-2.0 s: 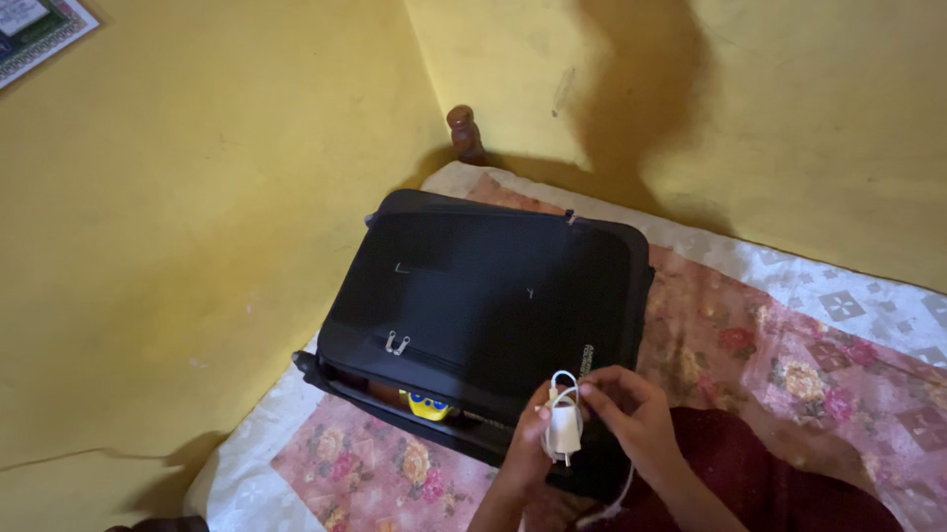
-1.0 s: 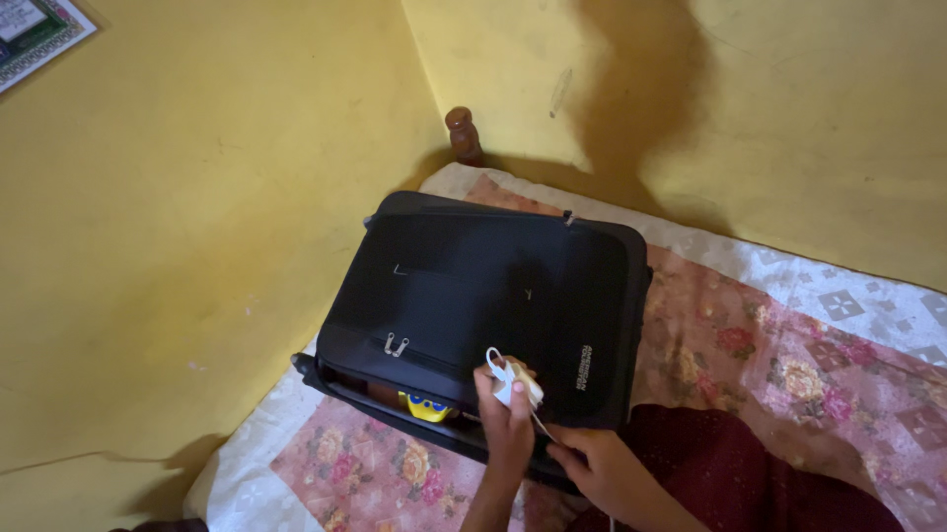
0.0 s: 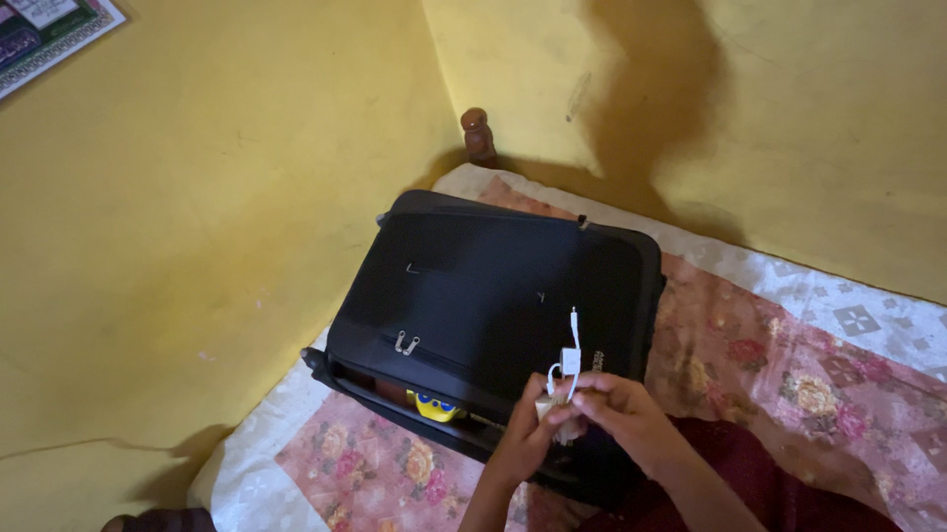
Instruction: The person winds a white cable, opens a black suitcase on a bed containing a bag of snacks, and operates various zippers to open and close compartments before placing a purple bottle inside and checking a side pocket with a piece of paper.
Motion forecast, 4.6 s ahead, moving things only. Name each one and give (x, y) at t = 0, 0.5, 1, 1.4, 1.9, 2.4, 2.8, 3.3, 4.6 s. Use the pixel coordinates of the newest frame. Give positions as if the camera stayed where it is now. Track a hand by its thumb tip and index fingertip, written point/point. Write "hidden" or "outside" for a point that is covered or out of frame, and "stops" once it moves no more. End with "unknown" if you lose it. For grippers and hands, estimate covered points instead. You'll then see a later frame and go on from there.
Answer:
white charger with cable: (559, 409) (564, 419) (558, 432) (548, 419) (530, 392) (536, 391) (546, 397) (544, 394) (552, 403)
left hand: (563, 406)/(561, 392) (583, 438)/(576, 401) (567, 438)/(573, 404) (535, 416)/(564, 386) (507, 378)/(549, 357) (511, 374)/(570, 368) (519, 384)/(549, 361) (519, 391)/(548, 375) (546, 401)/(550, 382)
right hand: (581, 397)/(560, 391) (576, 398)/(568, 392) (574, 395)/(563, 372) (587, 384)/(577, 372) (563, 408)/(559, 392) (569, 420)/(558, 403) (565, 422)/(561, 407) (561, 427)/(560, 406) (574, 423)/(581, 409)

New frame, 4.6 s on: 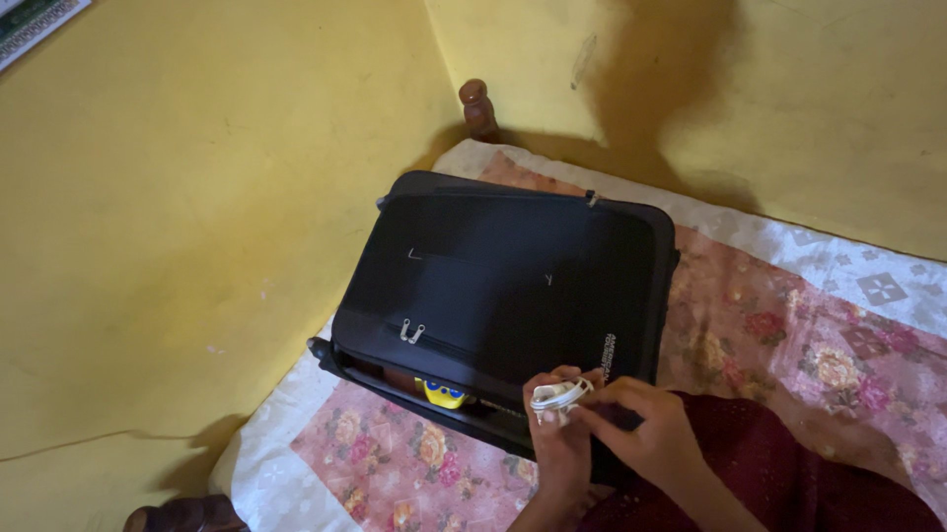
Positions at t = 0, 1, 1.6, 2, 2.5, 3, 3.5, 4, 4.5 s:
white charger with cable: (559, 399) (563, 402) (564, 403) (572, 409) (537, 409) (559, 416) (601, 395) (628, 397) (608, 446)
left hand: (553, 397)/(557, 377) (543, 396)/(564, 384) (541, 397)/(560, 384) (555, 404)/(574, 392) (511, 392)/(539, 371) (539, 392)/(570, 379) (520, 429)/(507, 412) (505, 375)/(515, 371) (515, 325)/(516, 331)
right hand: (582, 419)/(590, 404) (583, 420)/(590, 402) (585, 424)/(591, 407) (584, 423)/(596, 413) (578, 435)/(583, 381) (570, 436)/(568, 392) (602, 419)/(613, 373) (636, 415)/(641, 366) (623, 466)/(608, 415)

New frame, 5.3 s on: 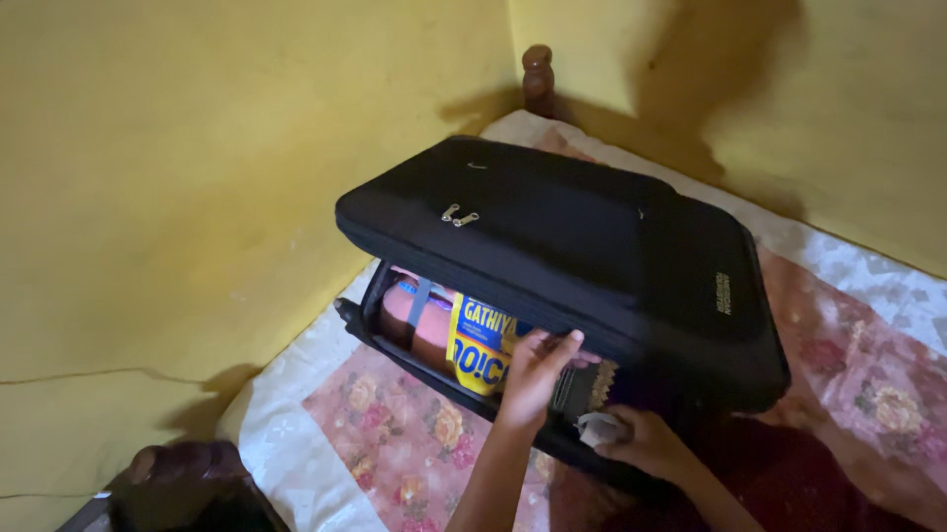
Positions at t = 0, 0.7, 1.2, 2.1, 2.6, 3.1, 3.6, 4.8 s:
white charger with cable: (602, 430) (604, 437) (603, 444) (625, 438) stops
black suitcase: (550, 296) (547, 292) (548, 293) (554, 292) (562, 290) stops
left hand: (576, 335)/(573, 342) (571, 342)/(570, 347) (569, 333)/(567, 343) (581, 288)/(579, 302) (598, 223)/(596, 242) (606, 206)/(606, 229) (528, 203)/(507, 185) (629, 215)/(645, 222)
right hand: (600, 453)/(601, 419) (620, 450)/(595, 424) (609, 451)/(592, 437) (645, 419)/(639, 403) (707, 405)/(702, 392) (769, 326)/(814, 295) (770, 251)/(777, 193) (782, 245)/(785, 194)

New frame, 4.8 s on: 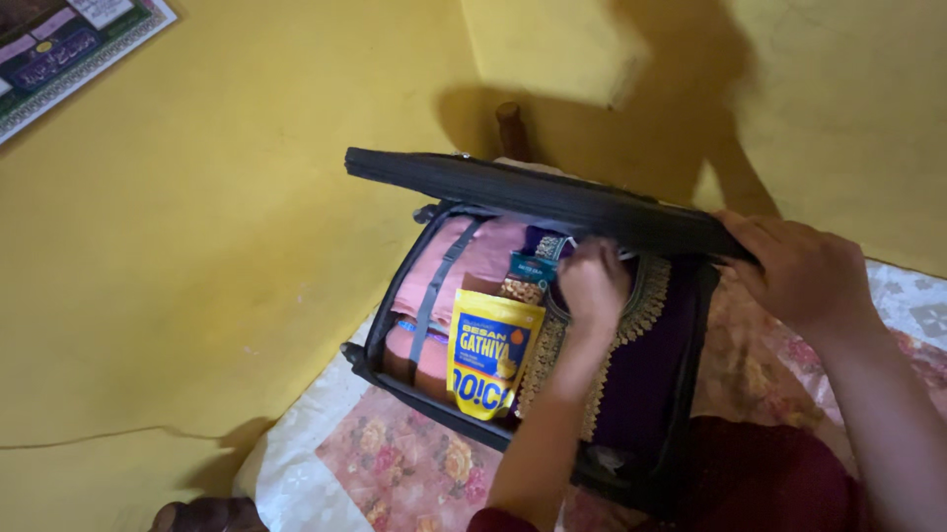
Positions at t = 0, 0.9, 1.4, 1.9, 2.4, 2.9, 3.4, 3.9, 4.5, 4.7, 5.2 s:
black suitcase: (539, 318) (534, 318) (535, 316) (521, 337) (522, 333) (525, 340) (528, 337) (525, 342) (517, 337) (516, 340) (524, 335)
left hand: (598, 244)/(615, 249) (684, 294)/(675, 285) (444, 282)/(474, 275) (437, 385)/(451, 371) (452, 403)/(465, 401) (443, 420)/(432, 420) (446, 419)/(433, 423) (486, 343)/(456, 329) (615, 247)/(610, 247) stops
right hand: (734, 260)/(726, 213) (721, 280)/(711, 235) (680, 371)/(664, 314) (609, 479)/(607, 462) (600, 492)/(604, 474) (622, 382)/(623, 357) (619, 374)/(620, 331) (621, 382)/(619, 341) (617, 390)/(616, 347) stops

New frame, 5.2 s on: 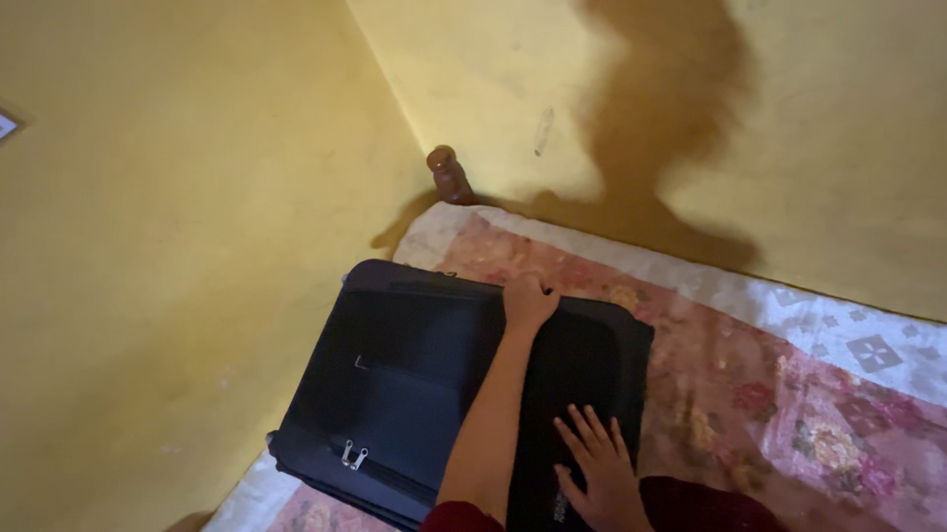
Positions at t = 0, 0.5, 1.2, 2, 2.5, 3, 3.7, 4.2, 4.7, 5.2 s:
left hand: (555, 287)/(543, 290) (572, 280)/(580, 273) (606, 299)/(603, 287) (630, 276)/(621, 281) (602, 259)/(595, 263) (610, 269)/(604, 269) (631, 293)/(626, 289) (664, 341)/(666, 327) (634, 406)/(648, 390) outside/(579, 499)
right hand: (559, 468)/(561, 419) (554, 464)/(556, 419) (557, 464)/(560, 420) (558, 462)/(560, 426) (548, 463)/(563, 419) (546, 467)/(556, 428) (559, 466)/(560, 440) (652, 438)/(650, 428) (638, 411)/(641, 388) (641, 391)/(646, 383)

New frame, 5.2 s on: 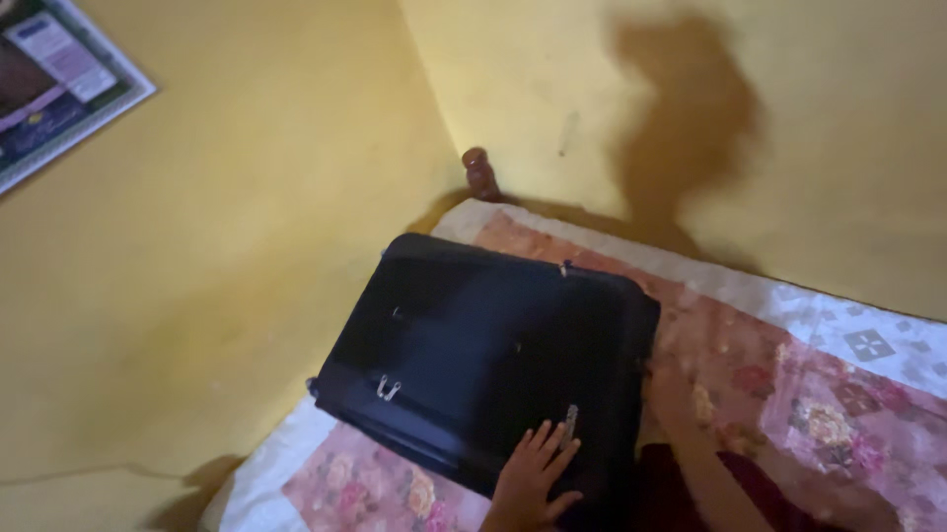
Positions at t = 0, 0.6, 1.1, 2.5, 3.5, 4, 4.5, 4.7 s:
black suitcase: (485, 372) (485, 364) (487, 357) (494, 354) stops
left hand: (582, 494)/(577, 441) (579, 488)/(574, 439) (580, 483)/(575, 435) (574, 472)/(579, 432) (562, 503)/(556, 447) stops
right hand: (644, 362)/(649, 356) (647, 378)/(648, 369) (646, 370)/(648, 365) (666, 422)/(655, 411) (657, 488)/(644, 471) (651, 506)/(643, 497) (628, 518)/(622, 515) (616, 528)/(616, 527)

